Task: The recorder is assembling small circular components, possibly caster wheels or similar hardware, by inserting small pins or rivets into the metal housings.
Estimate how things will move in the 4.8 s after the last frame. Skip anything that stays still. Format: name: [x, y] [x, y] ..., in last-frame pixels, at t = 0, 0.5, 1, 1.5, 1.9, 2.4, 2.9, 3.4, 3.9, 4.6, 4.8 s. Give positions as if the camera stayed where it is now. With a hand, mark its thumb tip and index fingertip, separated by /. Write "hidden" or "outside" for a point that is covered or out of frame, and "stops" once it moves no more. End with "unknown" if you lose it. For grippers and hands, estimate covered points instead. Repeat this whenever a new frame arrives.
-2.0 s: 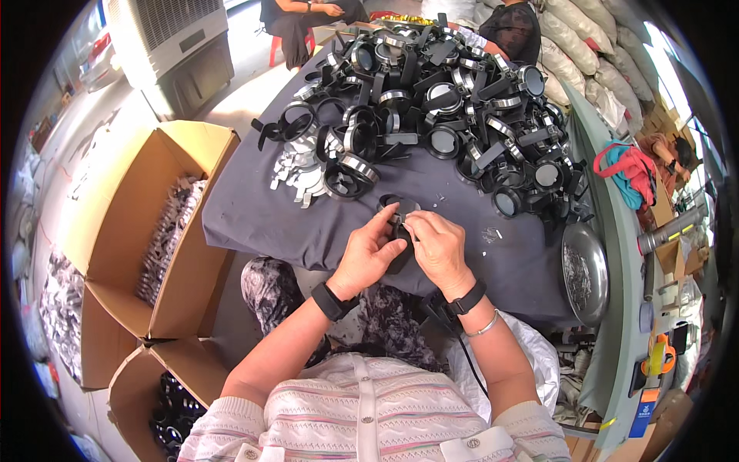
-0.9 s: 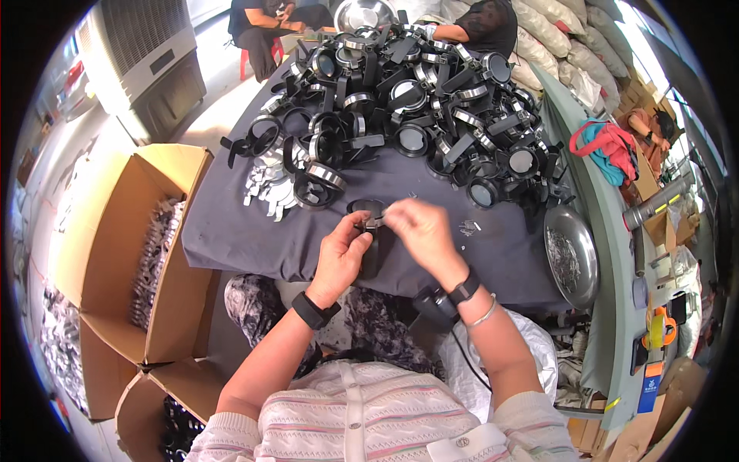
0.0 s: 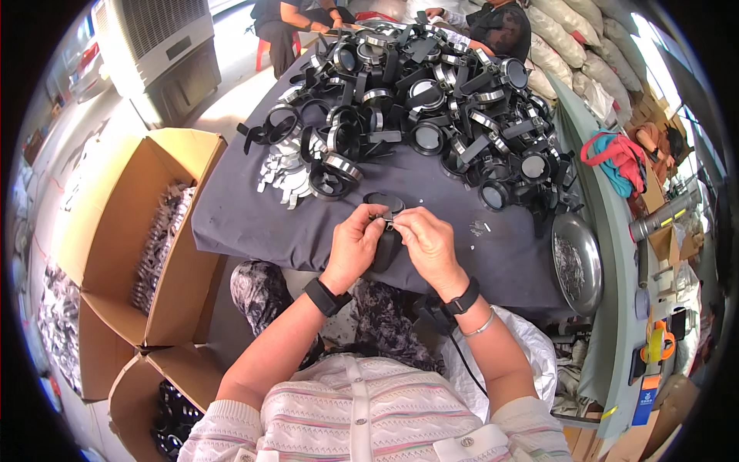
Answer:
small flat black tool: hidden hidden hidden hidden [465, 221] [411, 223] [405, 225] [405, 219] [405, 217] [418, 221] [429, 224]
small steel pin: hidden hidden hidden [474, 225] [448, 219] [387, 219] [384, 221] [381, 218] [379, 219] hidden hidden
left hand: [380, 218]/[385, 211] [378, 224]/[383, 212] [374, 222]/[380, 212] [374, 221]/[380, 211] [374, 219]/[380, 210] [374, 222]/[378, 211] [373, 222]/[377, 212] [371, 220]/[376, 212] [371, 220]/[377, 211] [372, 220]/[369, 213] [368, 220]/[366, 218]
right hand: [399, 226]/[402, 223] [393, 226]/[393, 223] [480, 223]/[480, 223] [479, 224]/[480, 224] [451, 222]/[447, 217] [394, 219]/[395, 220] [392, 221]/[394, 223] [390, 217]/[391, 215] [388, 216]/[397, 202] [421, 222]/[418, 216] [423, 233]/[424, 224]

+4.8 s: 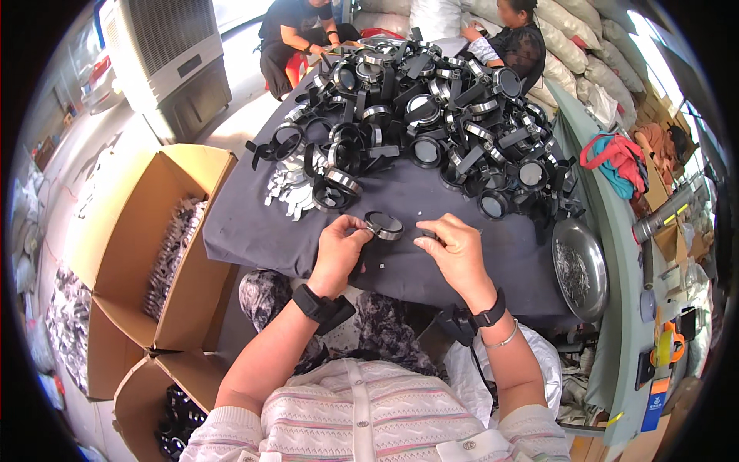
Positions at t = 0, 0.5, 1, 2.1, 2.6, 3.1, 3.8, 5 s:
black ring with steel band and handle: [381, 226] [371, 234] [371, 234] [378, 233] [379, 235] [376, 235] [381, 237] [368, 236]
small flat black tool: [427, 233] [387, 236] [375, 241] [387, 247] [380, 252] [384, 239] [393, 255] hidden
left hand: [369, 230]/[367, 229] [365, 231]/[362, 236] [362, 235]/[358, 239] [370, 243]/[366, 242] [373, 245]/[368, 243] [370, 239]/[367, 241] [377, 247]/[372, 247] [371, 252]/[359, 244]
right hand: [421, 242]/[422, 233] [382, 243]/[383, 232] [377, 247]/[379, 234] [386, 249]/[389, 242] [387, 251]/[389, 241] [386, 245]/[387, 234] [392, 257]/[397, 250] [379, 245]/[379, 233]

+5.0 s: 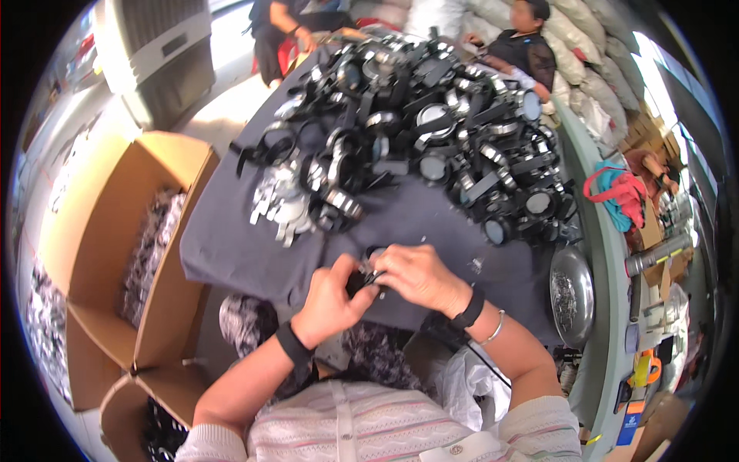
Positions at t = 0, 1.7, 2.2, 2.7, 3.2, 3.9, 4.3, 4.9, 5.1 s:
black ring with steel band and handle: [368, 268] [380, 251] [378, 247] [382, 252] [382, 259] [378, 257] [365, 262] [372, 256] [411, 195]
round metal flap with tab: [376, 255] [385, 245] [382, 243] [385, 247] [386, 255] [382, 249] [380, 250] [377, 251] [416, 189]
small flat black tool: hidden hidden hidden [416, 266] [419, 272] [382, 270] [395, 267] [414, 263] [414, 267]
left hand: [371, 285]/[358, 275] [381, 287]/[374, 269] [370, 266]/[367, 267] [367, 262]/[364, 263] [366, 266]/[361, 265] [364, 269]/[361, 270] [365, 281]/[351, 271] [351, 257]/[345, 254] [388, 197]/[382, 195]
right hand: [380, 279]/[382, 268] [387, 273]/[389, 266] [385, 272]/[385, 262] [424, 274]/[422, 263] [430, 279]/[429, 267] [384, 272]/[389, 259] [371, 272]/[375, 258] [418, 267]/[428, 266] [417, 273]/[428, 271]

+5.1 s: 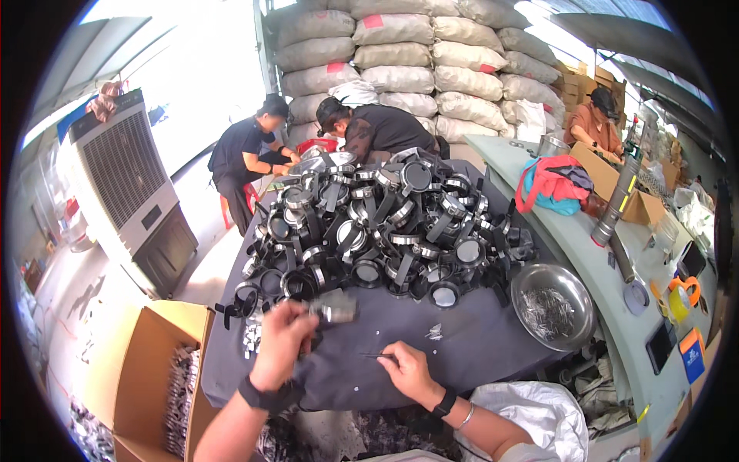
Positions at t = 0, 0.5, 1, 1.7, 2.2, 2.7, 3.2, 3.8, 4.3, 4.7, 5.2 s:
black ring with steel band and handle: [334, 307] [347, 169] hidden hidden hidden hidden hidden hidden hidden hidden hidden
black ring with steel band and handle: [298, 332] [298, 332] [298, 332] [304, 322] [313, 289] [332, 377] [319, 382] [313, 376] [328, 362] [335, 362] [335, 360]
round metal flap with tab: [336, 301] [346, 165] hidden hidden hidden hidden hidden hidden hidden hidden hidden
round metal flap with tab: hidden hidden hidden hidden hidden hidden hidden [239, 339] [298, 323] [343, 356] [345, 352]
left hand: [316, 316]/[313, 315] [356, 175]/[341, 169] [223, 350]/[229, 348] [284, 376]/[287, 374] [281, 370]/[280, 364] [335, 393]/[327, 362] [340, 386]/[328, 369] [340, 391]/[327, 360] [354, 384]/[329, 348] [355, 378]/[326, 344] [355, 381]/[342, 353]
right hand: [380, 360]/[388, 355] [373, 373]/[378, 368] [384, 359]/[384, 353] [321, 329]/[322, 314] [327, 275]/[327, 288] [341, 351]/[346, 360] [259, 349]/[254, 346] [244, 342]/[238, 341] [314, 322]/[315, 319] [354, 358]/[355, 356] [355, 369]/[355, 366]

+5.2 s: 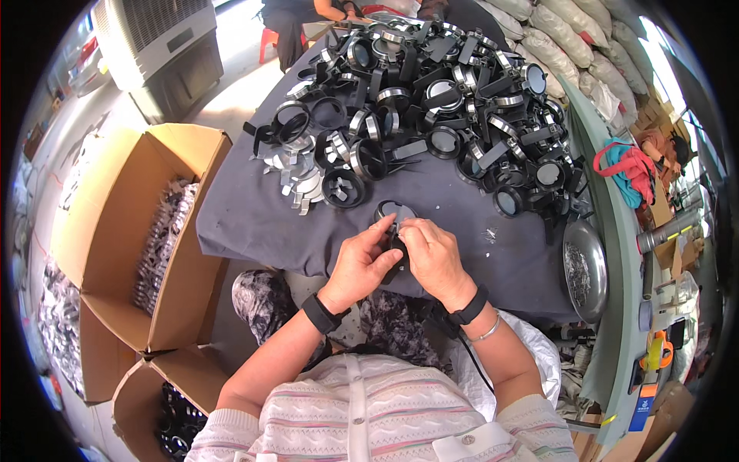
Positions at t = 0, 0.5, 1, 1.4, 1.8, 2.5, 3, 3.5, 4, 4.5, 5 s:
left hand: [396, 254]/[393, 216] [386, 234]/[396, 219] [385, 227]/[394, 219] [386, 227]/[392, 218] [386, 227]/[394, 219] [387, 228]/[394, 219] [390, 227]/[398, 218] [391, 234]/[393, 228] [397, 232]/[398, 220] [395, 230]/[400, 220] [388, 228]/[395, 221]
right hand: [405, 240]/[409, 236] [407, 239]/[410, 231] [483, 223]/[483, 222] [484, 223]/[485, 222] [429, 238]/[439, 230] [463, 220]/[468, 221] [466, 216]/[464, 214] [318, 195]/[319, 192] [350, 189]/[349, 180] [395, 170]/[394, 165] [470, 222]/[470, 218]

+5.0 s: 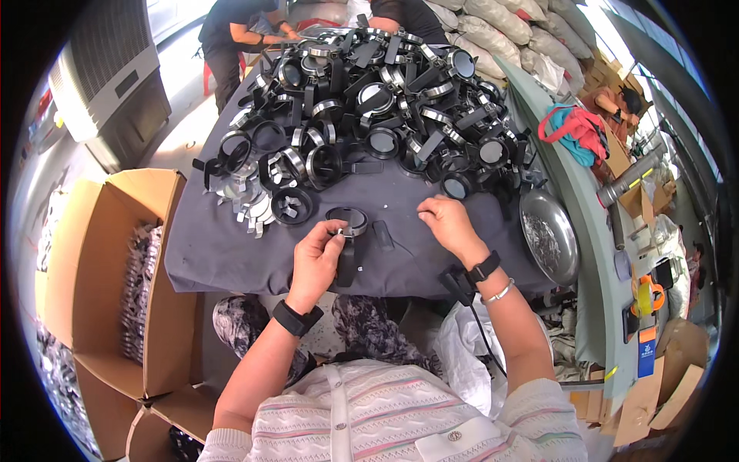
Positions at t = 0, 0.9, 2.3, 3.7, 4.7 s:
black ring with steel band and handle: [345, 225] [343, 226] [319, 220] [302, 209] [321, 211]
round metal flap with tab: [348, 217] [345, 219] [320, 214] [304, 203] [321, 205]
left hand: [340, 237]/[345, 228] [332, 236]/[340, 227] [298, 233]/[306, 220] [288, 216]/[287, 203] [300, 217]/[303, 207]
right hand: [421, 215]/[421, 211] [467, 231]/[466, 226] [445, 291]/[450, 284] [434, 318]/[425, 322] [484, 338]/[485, 337]

